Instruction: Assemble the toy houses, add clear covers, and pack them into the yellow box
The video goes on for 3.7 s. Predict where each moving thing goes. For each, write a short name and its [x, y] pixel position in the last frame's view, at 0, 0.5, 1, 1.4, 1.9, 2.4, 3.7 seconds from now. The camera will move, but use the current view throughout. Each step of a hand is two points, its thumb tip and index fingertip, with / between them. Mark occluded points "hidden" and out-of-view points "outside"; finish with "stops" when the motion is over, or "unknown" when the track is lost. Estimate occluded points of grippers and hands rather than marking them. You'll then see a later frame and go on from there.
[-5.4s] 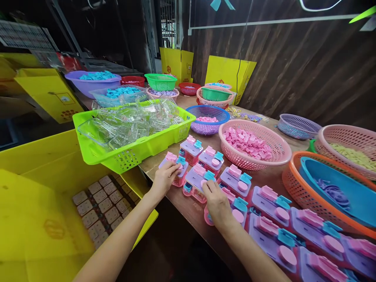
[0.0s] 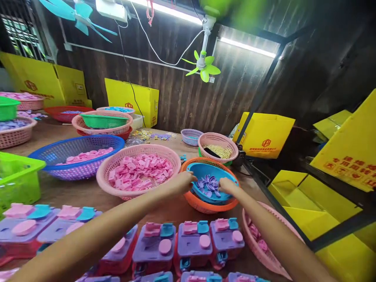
small purple plate: hidden [222, 184] [224, 228] [225, 236] stops
small purple plate: hidden hidden hidden [218, 178] [208, 206] [194, 244] [192, 244]
left hand: [190, 183]/[197, 183] [219, 185]/[216, 184] [213, 196]/[217, 194] [222, 181]/[219, 181] unknown
right hand: [216, 186]/[218, 185] [223, 184]/[224, 186] [233, 233]/[228, 233] [235, 244]/[226, 243] [234, 243]/[229, 250] [233, 242]/[231, 252] [219, 188]/[219, 190]

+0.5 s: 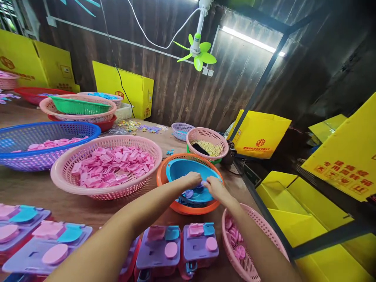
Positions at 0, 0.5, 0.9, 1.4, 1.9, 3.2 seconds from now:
small purple plate: [204, 184] [195, 237] [197, 246] stops
small purple plate: hidden hidden [198, 178] [181, 210] [158, 254] [153, 256]
left hand: [202, 185]/[199, 184] [188, 199]/[194, 197] [200, 182]/[197, 182] unknown
right hand: [205, 184]/[206, 187] [203, 245]/[197, 244] [205, 256]/[196, 255] [205, 255]/[198, 263] [204, 253]/[200, 265] [199, 189]/[199, 191]

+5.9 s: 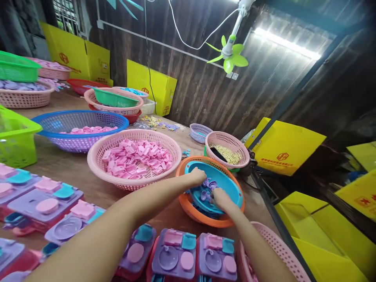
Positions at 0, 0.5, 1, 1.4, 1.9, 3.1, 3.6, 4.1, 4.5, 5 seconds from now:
small purple plate: hidden [232, 226] outside outside outside hidden hidden hidden outside outside
small purple plate: hidden [202, 180] outside outside outside outside stops
small purple plate: hidden hidden hidden hidden hidden hidden hidden [224, 200] outside outside
small purple plate: hidden hidden hidden hidden hidden hidden hidden [203, 188] outside outside
right hand: [211, 200]/[212, 201] [236, 238]/[232, 230] outside outside outside [253, 264]/[243, 258] [215, 182]/[220, 190] [226, 212]/[223, 207] outside outside

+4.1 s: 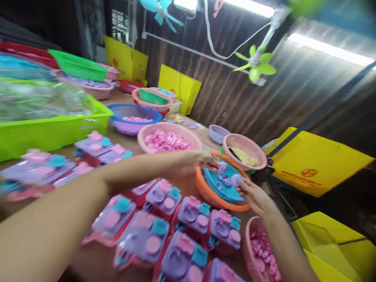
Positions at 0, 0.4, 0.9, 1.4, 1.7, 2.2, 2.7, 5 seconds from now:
small purple plate: [236, 180] [144, 245] [141, 243] [140, 245] [138, 246] hidden hidden [133, 244]
small purple plate: [222, 167] [103, 206] [101, 219] [98, 221] [98, 217] [102, 217] [79, 239] hidden
left hand: [217, 165]/[219, 170] [87, 217]/[92, 220] [80, 230]/[91, 226] [74, 228]/[89, 226] [75, 228]/[89, 223] [86, 223]/[90, 224] [56, 237]/[72, 231] unknown
right hand: [237, 187]/[235, 187] [138, 267]/[131, 262] [132, 260]/[125, 252] [131, 259]/[126, 251] [124, 262]/[125, 253] [101, 253]/[98, 235] [75, 241]/[67, 244] [222, 186]/[220, 183]

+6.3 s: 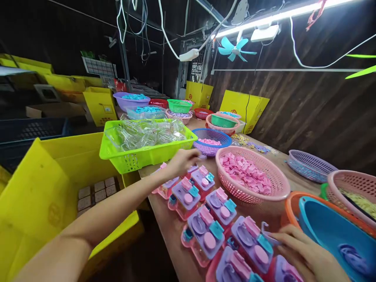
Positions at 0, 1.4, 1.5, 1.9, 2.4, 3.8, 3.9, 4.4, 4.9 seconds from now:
small purple plate: [201, 157] [163, 176] [163, 176] hidden hidden hidden hidden [160, 174] [160, 174]
small purple plate: [267, 233] [180, 191] [178, 192] [181, 187] stops
small purple plate: hidden hidden hidden hidden [359, 248] outside outside [227, 200] [193, 174]
small purple plate: hidden hidden hidden hidden hidden hidden hidden [190, 147] [180, 159]
left hand: [201, 161]/[202, 162] [157, 181]/[162, 181] [156, 181]/[163, 180] [155, 180]/[165, 175] [229, 174]/[237, 173] outside [372, 224]/[367, 222] [192, 149]/[189, 153] [181, 161]/[180, 163]
right hand: [263, 243]/[252, 235] [180, 195]/[178, 198] [178, 197]/[176, 197] [300, 207]/[294, 197] [354, 247]/[358, 243] outside outside [228, 202]/[229, 206] [197, 174]/[196, 178]

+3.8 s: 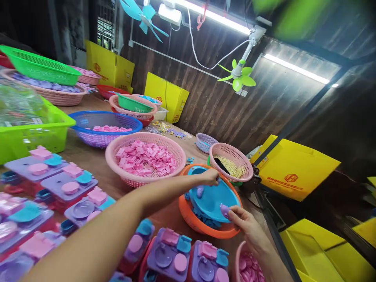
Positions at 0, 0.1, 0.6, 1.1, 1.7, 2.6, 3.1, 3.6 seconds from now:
pink basket of pink discs: [253, 266] [253, 266] [253, 266] [253, 266] [253, 266] [253, 266] [253, 266] [306, 271]
small purple plate: [226, 211] [218, 210] [39, 229] [18, 195] hidden hidden [45, 183] [45, 183]
small purple plate: hidden hidden outside outside [4, 171] hidden hidden outside
left hand: [219, 186]/[218, 185] [211, 181]/[210, 180] outside outside [5, 176]/outside [4, 176]/[1, 179] unknown
right hand: [227, 212]/[225, 214] [221, 214]/[218, 213] [64, 224]/[69, 229] [42, 192]/[46, 197] [48, 195]/[50, 200] [42, 196]/[50, 189] [236, 273]/[231, 261] outside/[272, 276]

